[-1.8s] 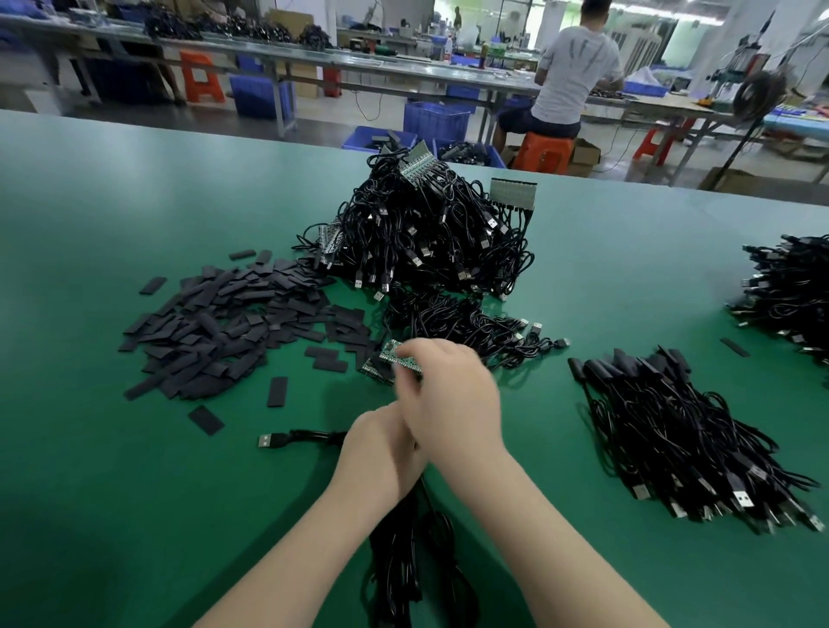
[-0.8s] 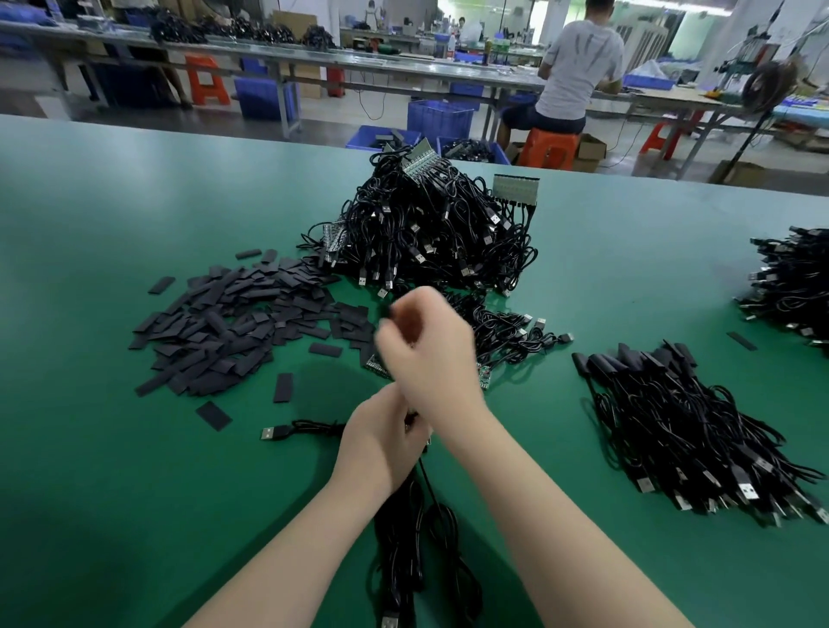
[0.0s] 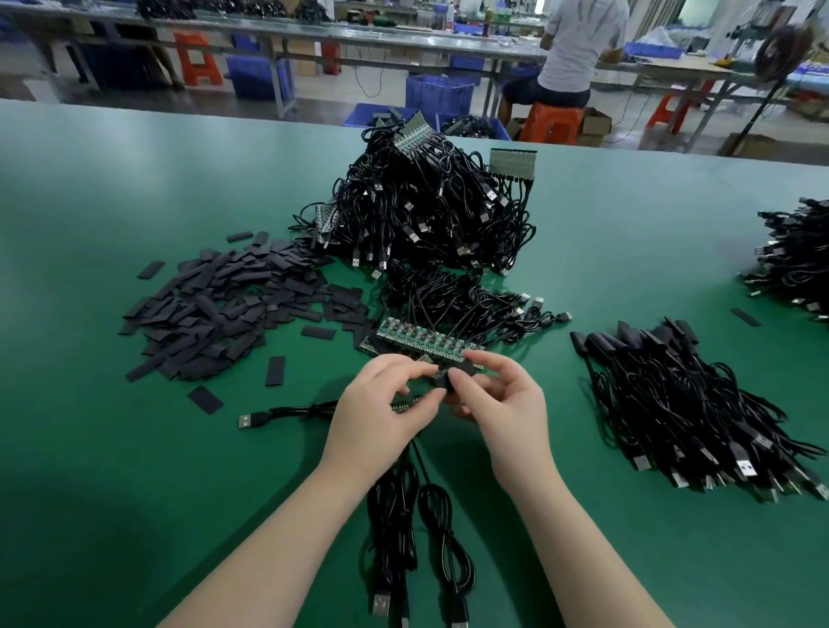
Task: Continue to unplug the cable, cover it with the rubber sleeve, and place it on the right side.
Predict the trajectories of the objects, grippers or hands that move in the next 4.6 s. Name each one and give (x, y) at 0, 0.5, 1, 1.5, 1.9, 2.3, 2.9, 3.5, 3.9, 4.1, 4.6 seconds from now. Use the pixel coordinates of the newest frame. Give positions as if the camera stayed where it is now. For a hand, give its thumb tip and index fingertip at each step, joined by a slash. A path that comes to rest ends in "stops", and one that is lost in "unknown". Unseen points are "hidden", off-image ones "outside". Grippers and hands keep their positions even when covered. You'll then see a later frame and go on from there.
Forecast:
flat black rubber sleeve: (455, 373) (453, 370) (455, 371) (469, 362) (469, 365) (459, 368) (459, 369) (462, 369) (461, 368) (455, 371) (444, 368)
left hand: (440, 393)/(439, 370) (437, 387)/(438, 368) (432, 383)/(442, 372) (435, 389)/(437, 364) (434, 383)/(437, 359) (435, 389)/(438, 365) (435, 387)/(440, 361) (432, 388)/(437, 373) (432, 385)/(434, 370) (426, 386)/(428, 358) (424, 383)/(429, 358)
right hand: (451, 373)/(460, 356) (450, 373)/(461, 352) (442, 377)/(443, 367) (458, 367)/(464, 363) (460, 370)/(465, 362) (452, 376)/(456, 362) (452, 372)/(451, 365) (441, 376)/(440, 382) (439, 375)/(437, 384) (434, 378)/(432, 388) (443, 374)/(458, 334)

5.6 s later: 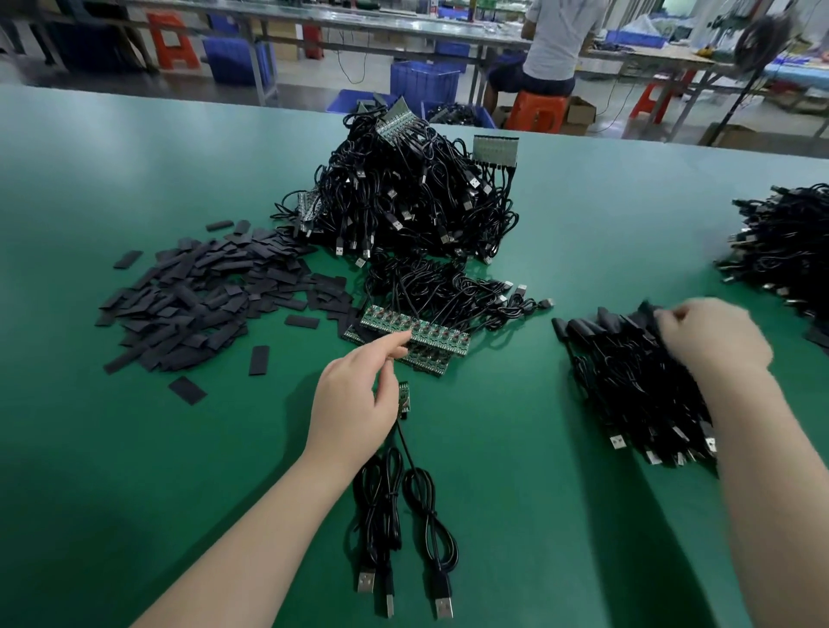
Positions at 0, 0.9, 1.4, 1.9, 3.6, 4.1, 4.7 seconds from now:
coiled black USB cable: (391, 500) (383, 507) (393, 432) (422, 400) hidden hidden (301, 378)
flat black rubber sleeve: (259, 360) (259, 360) (259, 360) (259, 360) (254, 359) (246, 354) (336, 361)
coiled black USB cable: (430, 518) (420, 514) (437, 473) (492, 472) hidden (421, 509) (421, 509)
coiled black USB cable: (370, 500) (361, 502) (346, 500) (365, 506) (367, 498) stops
left hand: (386, 365)/(406, 332) (384, 346)/(399, 327) (396, 356)/(412, 345) (397, 420)/(427, 436) unknown
right hand: (662, 312)/(672, 327) (396, 373)/(413, 368) (428, 314)/(439, 317) (436, 313)/(451, 314) (255, 357)/(263, 340) (259, 364)/(237, 345) (474, 320)/(470, 313)

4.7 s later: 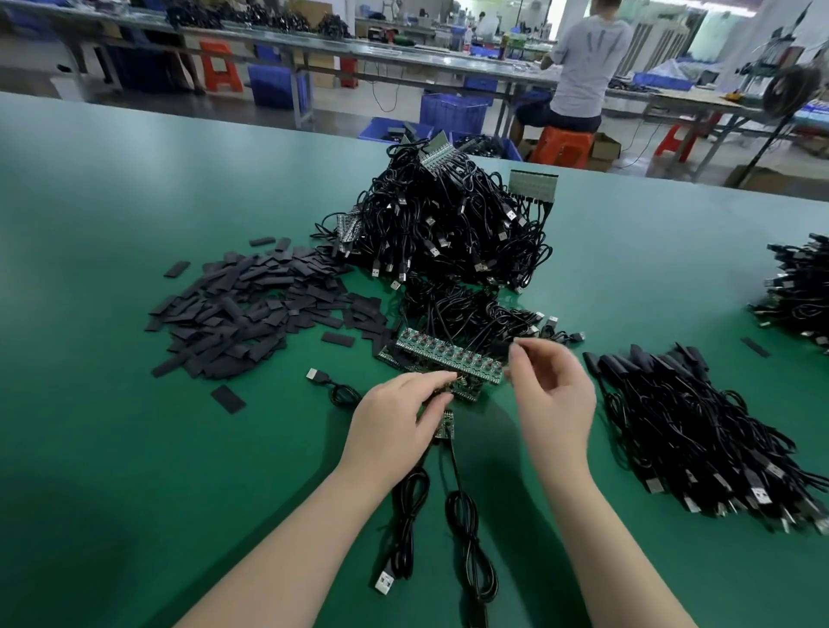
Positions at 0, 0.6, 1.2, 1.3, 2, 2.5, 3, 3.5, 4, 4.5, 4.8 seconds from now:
flat black rubber sleeve: (373, 380) (471, 395) (476, 394) (477, 395) (491, 395) (512, 381) (493, 386) (494, 387) (496, 388) (492, 389) (488, 390)
left hand: (446, 392)/(454, 368) (458, 410)/(459, 383) (456, 411)/(464, 389) (456, 409)/(464, 391) (457, 422)/(456, 396) (456, 408)/(461, 382) stops
right hand: (514, 350)/(512, 343) (481, 391)/(479, 377) (460, 407)/(465, 384) (462, 406)/(466, 388) (475, 402)/(475, 398) (494, 383)/(498, 381) (476, 394)/(485, 380) stops

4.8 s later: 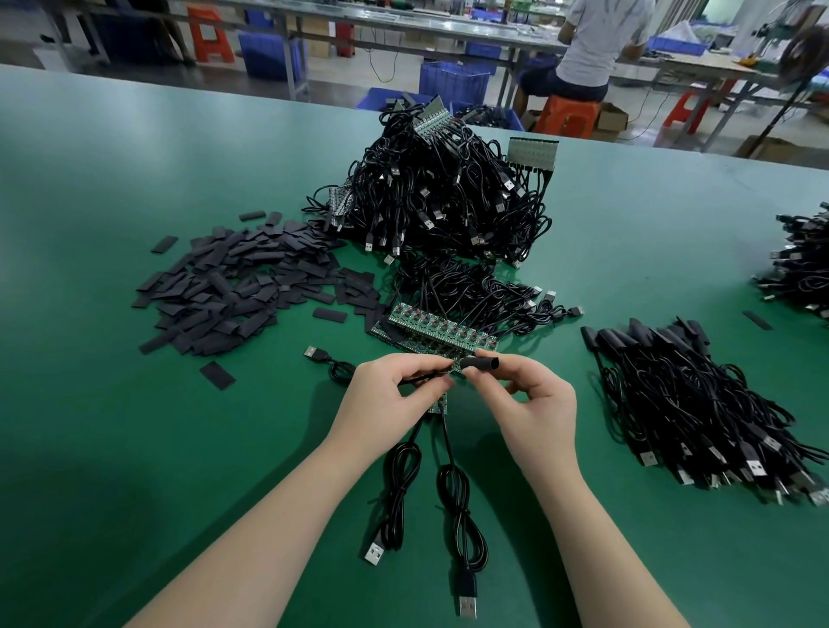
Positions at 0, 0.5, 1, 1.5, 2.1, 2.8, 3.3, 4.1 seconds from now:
coiled black USB cable: (342, 373) (345, 373) (353, 373) (350, 369) (352, 368) (350, 371) (417, 386) (691, 407)
flat black rubber sleeve: (481, 364) (474, 364) (484, 357) (477, 362) (475, 362) (468, 349) (491, 343) (662, 343)
left hand: (447, 378)/(453, 359) (452, 384)/(463, 361) (455, 380)/(461, 352) (445, 372)/(450, 360) (446, 375)/(451, 352) (444, 371)/(452, 350) (442, 377)/(454, 360) (445, 379)/(434, 348)
right hand: (467, 373)/(474, 358) (461, 375)/(464, 364) (466, 367)/(465, 361) (458, 369)/(457, 365) (454, 370)/(454, 375) (461, 366)/(485, 322) (458, 369)/(458, 365) (660, 352)/(670, 357)

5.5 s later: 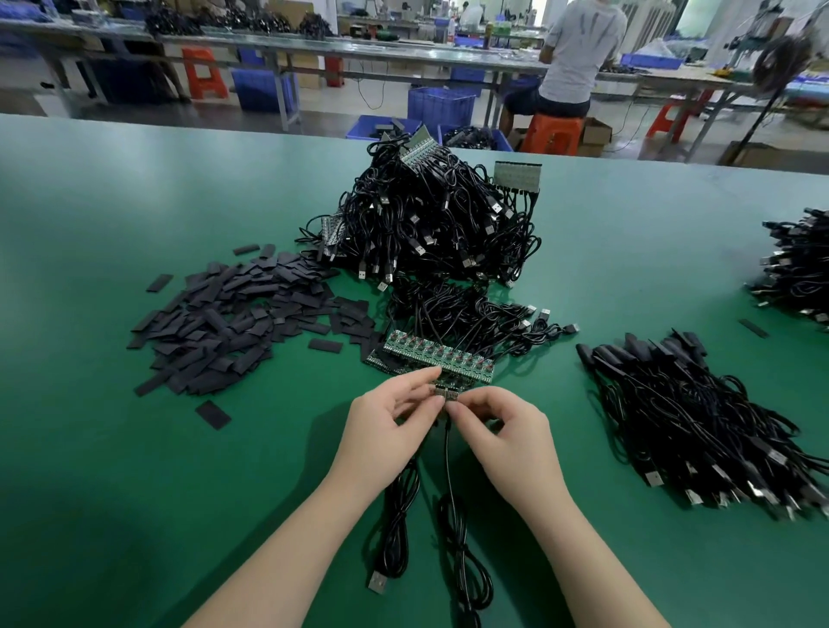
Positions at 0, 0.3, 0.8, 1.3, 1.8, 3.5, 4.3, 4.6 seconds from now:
coiled black USB cable: (461, 549) (461, 554) (462, 553) (463, 540) (489, 356) (317, 432) stops
left hand: (439, 401)/(446, 369) (440, 408)/(449, 383) (443, 409)/(446, 401) (441, 403)/(443, 400) (377, 349)/(386, 321) (406, 418)/(405, 423) (434, 410)/(449, 377) (436, 400)/(440, 371)
right hand: (448, 408)/(452, 411) (446, 407)/(450, 406) (448, 405)/(451, 402) (470, 392)/(468, 397) (507, 287)/(507, 283) (361, 324)/(343, 319) (455, 376)/(456, 357) (453, 377)/(456, 363)

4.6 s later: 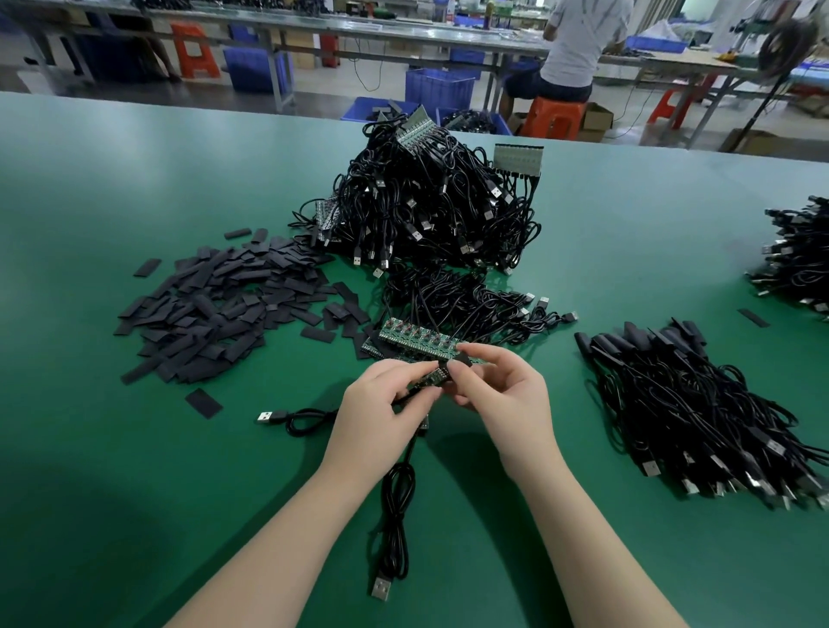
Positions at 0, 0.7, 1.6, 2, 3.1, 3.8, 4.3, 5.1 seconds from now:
coiled black USB cable: (315, 420) (309, 419) (306, 417) (306, 416) (310, 412) (309, 414) (313, 418) (397, 399)
flat black rubber sleeve: (455, 365) (448, 369) (456, 363) (450, 372) (455, 367) (440, 360) (446, 369) (469, 345)
left hand: (433, 389)/(437, 360) (424, 385)/(435, 376) (427, 382)/(434, 362) (438, 393)/(431, 357) (422, 383)/(426, 368) (414, 380)/(422, 359) (427, 387)/(430, 368) (429, 387)/(431, 359)
right hand: (450, 365)/(454, 351) (433, 380)/(437, 369) (446, 370)/(451, 362) (441, 379)/(443, 369) (433, 373)/(431, 366) (428, 376)/(447, 328) (446, 367)/(448, 338) (458, 356)/(447, 380)

